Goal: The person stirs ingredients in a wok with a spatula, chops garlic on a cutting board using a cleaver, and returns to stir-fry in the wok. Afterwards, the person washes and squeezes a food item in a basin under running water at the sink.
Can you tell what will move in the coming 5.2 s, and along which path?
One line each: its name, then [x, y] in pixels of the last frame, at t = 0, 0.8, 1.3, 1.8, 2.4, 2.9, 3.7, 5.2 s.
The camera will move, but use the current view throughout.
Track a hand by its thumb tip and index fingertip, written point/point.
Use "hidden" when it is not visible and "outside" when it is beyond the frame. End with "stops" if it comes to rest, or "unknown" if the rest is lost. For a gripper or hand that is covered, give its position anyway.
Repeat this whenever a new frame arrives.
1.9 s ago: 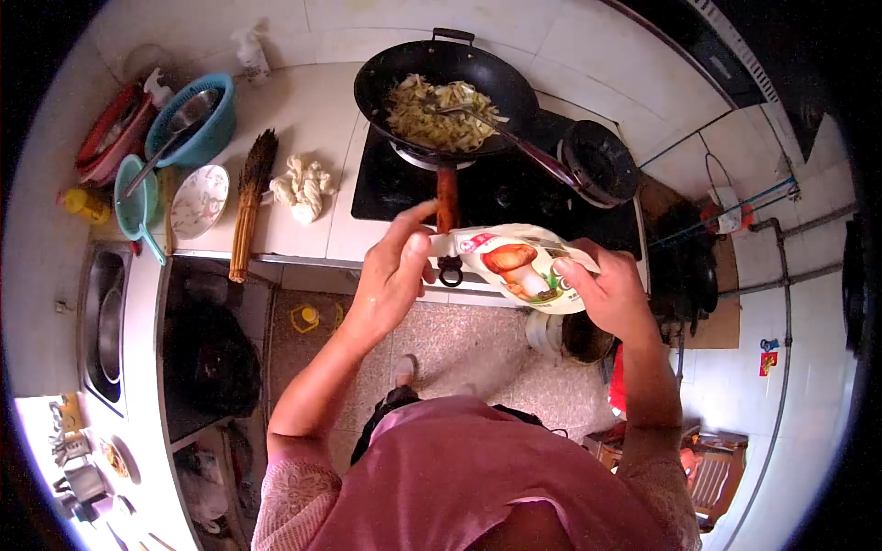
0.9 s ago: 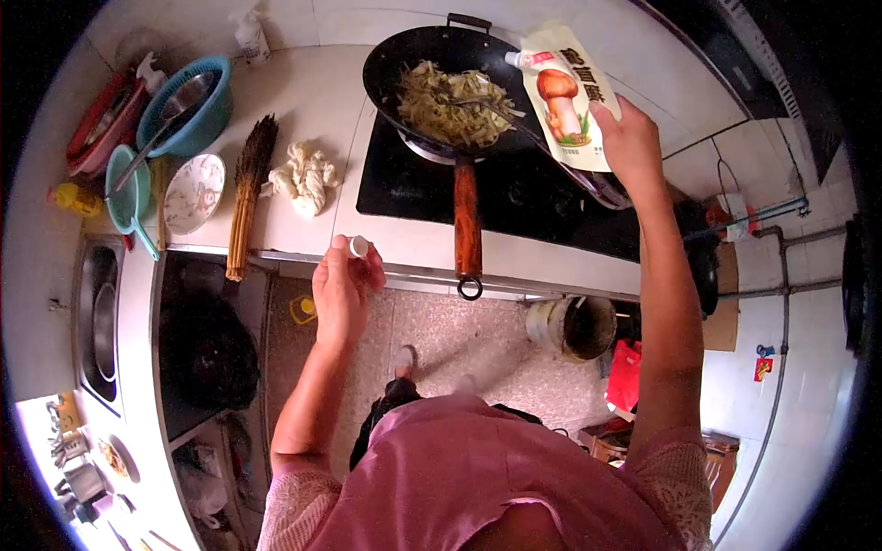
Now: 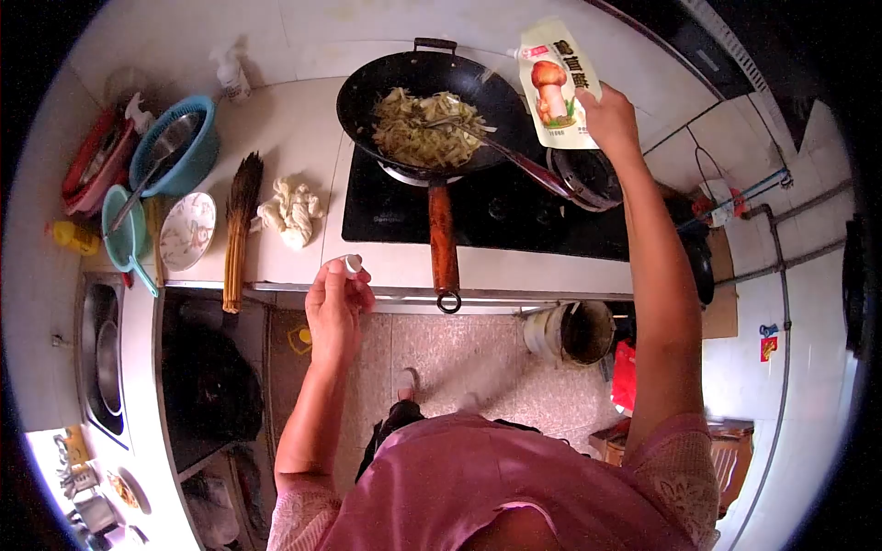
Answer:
seasoning pouch with mushroom picture: [560, 87] [648, 358] [587, 356] [548, 343] [518, 288] hidden hidden hidden
small white cap: [353, 263] [640, 332] [581, 325] [535, 317] hidden hidden hidden hidden
metal spatula with dark red handle: [499, 146] [499, 146] [499, 146] [499, 146] [499, 146] [504, 147] [514, 148] [477, 99]
left hand: [332, 261]/[356, 262] [647, 329]/[633, 329] [587, 324]/[576, 323] [536, 316]/[533, 315] [495, 269]/[497, 260] [482, 325]/[479, 313] [316, 429]/[319, 428] [342, 411]/[344, 406]
right hand: [579, 89]/[584, 87] [659, 371]/[655, 362] [600, 367]/[593, 366] [560, 351]/[553, 348] [525, 285]/[522, 283] [526, 333]/[529, 326] [594, 174]/[577, 150] [491, 110]/[489, 102]

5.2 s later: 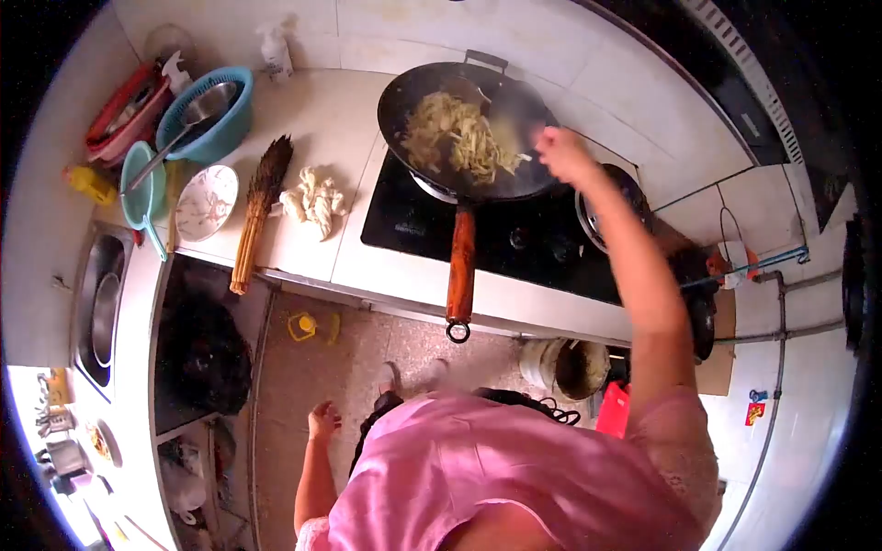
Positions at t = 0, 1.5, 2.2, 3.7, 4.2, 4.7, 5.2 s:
metal spatula with dark red handle: [521, 127] [552, 186] [511, 164] [537, 118] [539, 138] [536, 168] [565, 182]
left hand: [330, 407]/[332, 402] [325, 430]/[328, 428] [334, 416]/[338, 415] [324, 407]/[326, 405] [331, 417]/[334, 416] [332, 425]/[334, 423] [328, 430]/[330, 428]
right hand: [533, 142]/[532, 132] [612, 189]/[600, 175] [545, 187]/[535, 181] [565, 153]/[565, 145] [593, 162]/[588, 155] [591, 188]/[583, 174] [629, 208]/[623, 192]

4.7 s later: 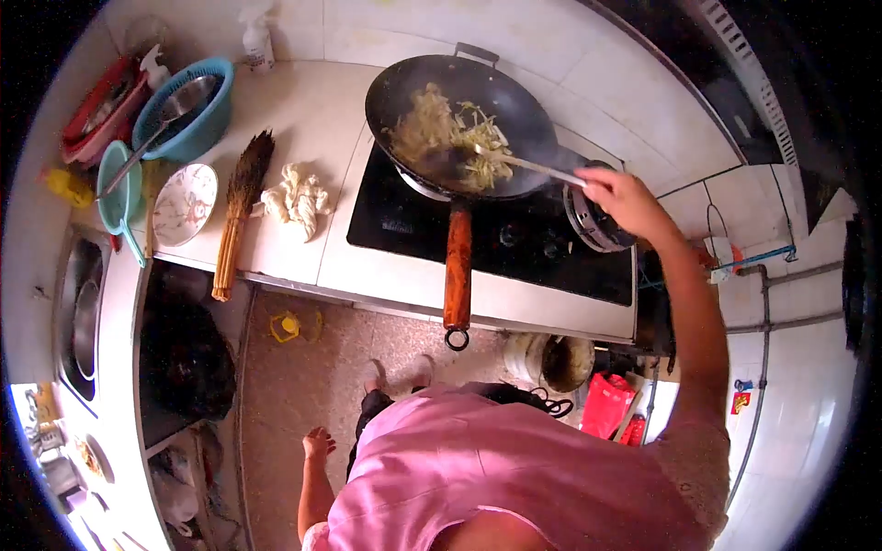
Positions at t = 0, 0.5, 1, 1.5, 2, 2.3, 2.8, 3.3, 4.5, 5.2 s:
metal spatula with dark red handle: [531, 165] [567, 184] [543, 158] [519, 110] [536, 148] [535, 174] [499, 192] [513, 191] stops
left hand: [322, 429]/[324, 426] [318, 435]/[320, 433] [340, 442]/[341, 440] [359, 440]/[360, 438] [363, 446]/[362, 444] [355, 443]/[355, 441] [323, 463]/[325, 460] [256, 491]/[256, 488] [136, 336]/[123, 316] [135, 338]/[125, 315]
right hand: [590, 188]/[581, 173] [629, 210]/[622, 193] [585, 175]/[577, 162] [541, 124]/[541, 121] [586, 162]/[579, 155] [550, 206]/[550, 190] [511, 231]/[513, 217] [521, 229]/[526, 229] [294, 268]/[302, 263] [299, 263]/[306, 260]

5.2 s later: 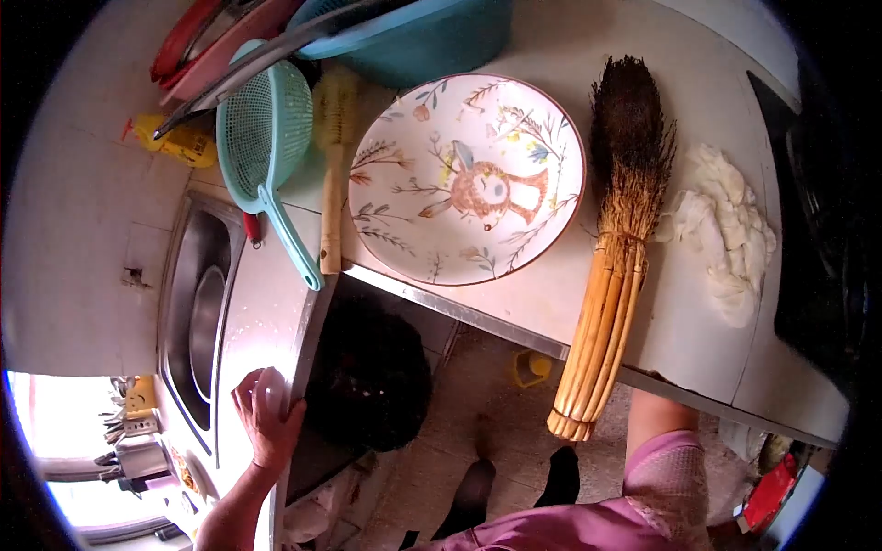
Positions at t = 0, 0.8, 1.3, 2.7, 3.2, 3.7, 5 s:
crumpled white cloth: [724, 231] [724, 231] [724, 231] [724, 231] [721, 210] [723, 331] [750, 339]
left hand: [290, 407]/[269, 372] [295, 407]/[272, 371] [293, 407]/[270, 371] [294, 411]/[270, 380] [289, 414]/[260, 383] [292, 416]/[256, 384] [684, 454]/[648, 344]
right hand: [587, 291]/[594, 286] [577, 287]/[584, 284] [570, 284]/[577, 282] [584, 321]/[588, 314] [683, 221]/[701, 177] [704, 369]/[722, 317] [736, 375]/[761, 330]

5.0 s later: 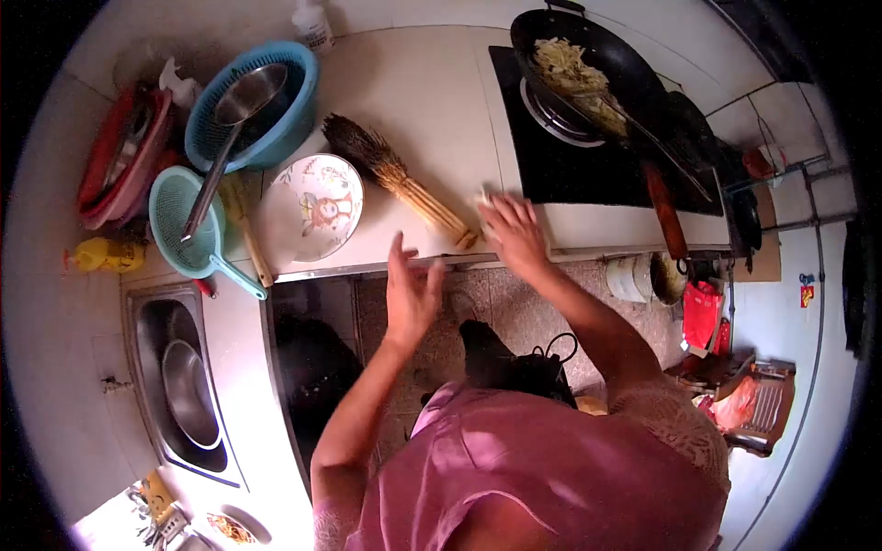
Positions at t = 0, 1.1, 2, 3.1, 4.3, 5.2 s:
crumpled white cloth: [499, 214] [378, 85] [617, 184] [592, 237] [185, 446] [176, 422]
bamboo pot brush: [398, 182] [382, 199] [397, 154] [401, 156] hidden hidden
left hand: [440, 267]/[398, 237] [425, 258]/[378, 234] [437, 219]/[413, 199] [354, 496]/[337, 495] [182, 453]/[178, 446] [169, 429]/[172, 425]
right hand: [491, 233]/[486, 207] [355, 97]/[347, 91] [610, 190]/[613, 175] [581, 224]/[587, 214] [140, 415]/[139, 409] [169, 374]/[164, 373]

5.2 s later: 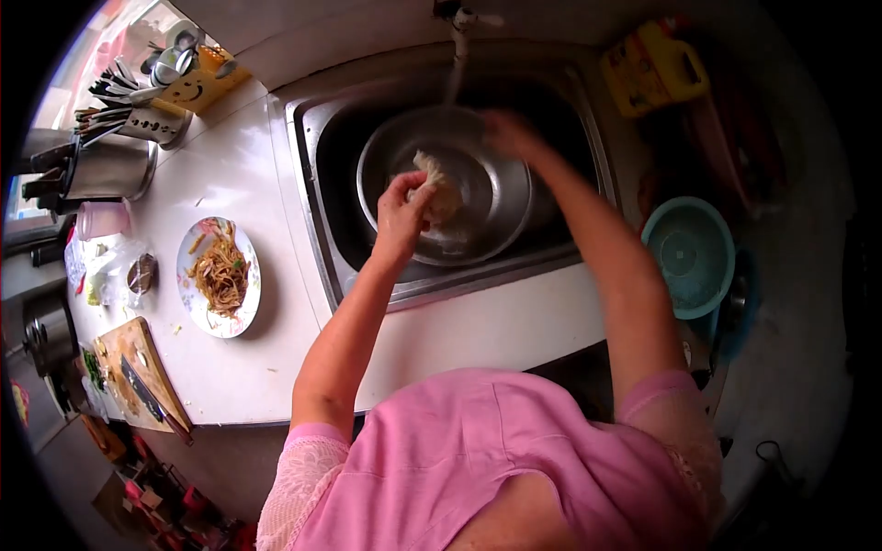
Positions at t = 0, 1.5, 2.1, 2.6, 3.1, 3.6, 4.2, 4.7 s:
crumpled white cloth: [437, 190] [424, 167] [436, 154] [422, 190] [441, 171] [460, 122] [411, 187] [421, 177]
left hand: [433, 186]/[429, 181] [415, 164]/[426, 179] [406, 157]/[395, 157] [417, 173]/[430, 168] [419, 140]/[420, 115] [414, 80]/[411, 40] [414, 178]/[428, 175] [407, 176]/[430, 182]
right hand: [480, 141]/[469, 120] [437, 189]/[434, 174] [483, 146]/[490, 132] [424, 171]/[430, 169] [450, 176]/[457, 169] [477, 146]/[477, 138] [411, 195]/[415, 187] [425, 213]/[426, 200]

